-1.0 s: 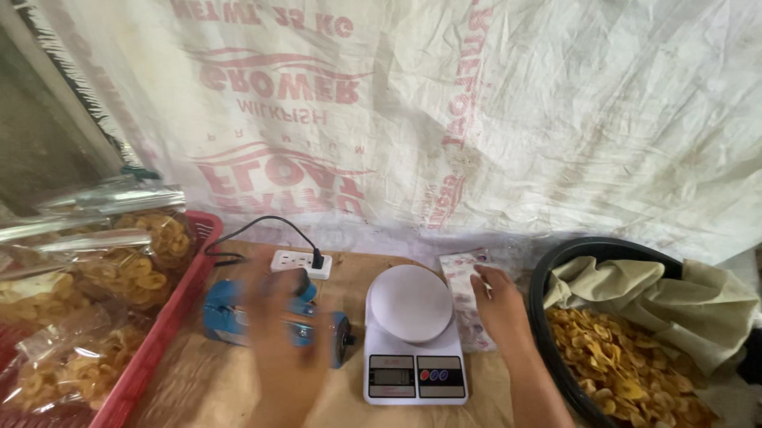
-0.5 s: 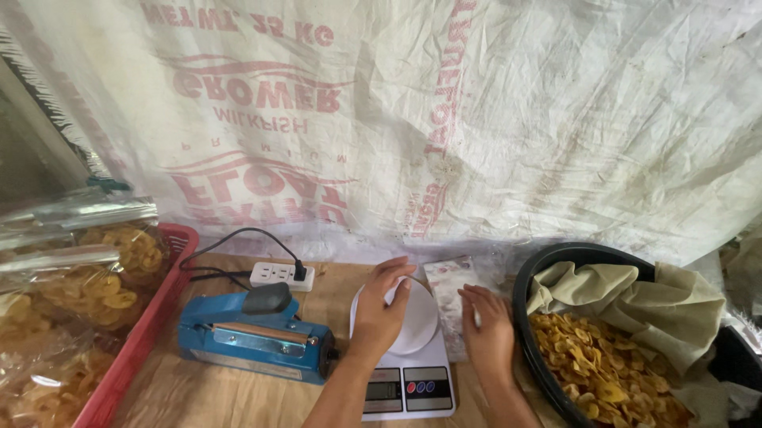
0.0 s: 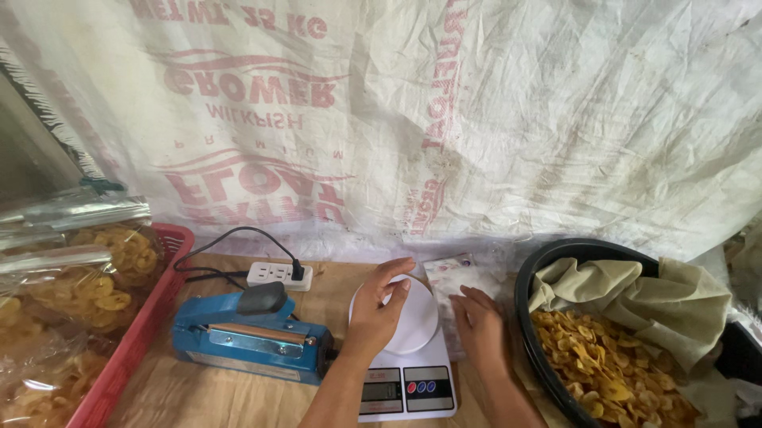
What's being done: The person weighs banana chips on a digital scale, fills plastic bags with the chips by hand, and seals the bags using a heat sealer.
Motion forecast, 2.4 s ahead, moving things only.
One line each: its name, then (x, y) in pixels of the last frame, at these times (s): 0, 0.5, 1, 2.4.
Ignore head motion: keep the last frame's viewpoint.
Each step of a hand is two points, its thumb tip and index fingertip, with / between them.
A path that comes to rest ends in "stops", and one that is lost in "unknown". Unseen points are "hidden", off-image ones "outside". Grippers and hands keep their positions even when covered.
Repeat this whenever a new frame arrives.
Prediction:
clear empty plastic bag: hidden (457, 318) (459, 332) (428, 333)
left hand: (408, 283)/(412, 266) (435, 311)/(436, 282) (441, 313)/(448, 307) (439, 299)/(425, 320)
right hand: (455, 306)/(454, 296) (465, 309)/(459, 303) (473, 312)/(465, 306) (438, 319)/(444, 305)

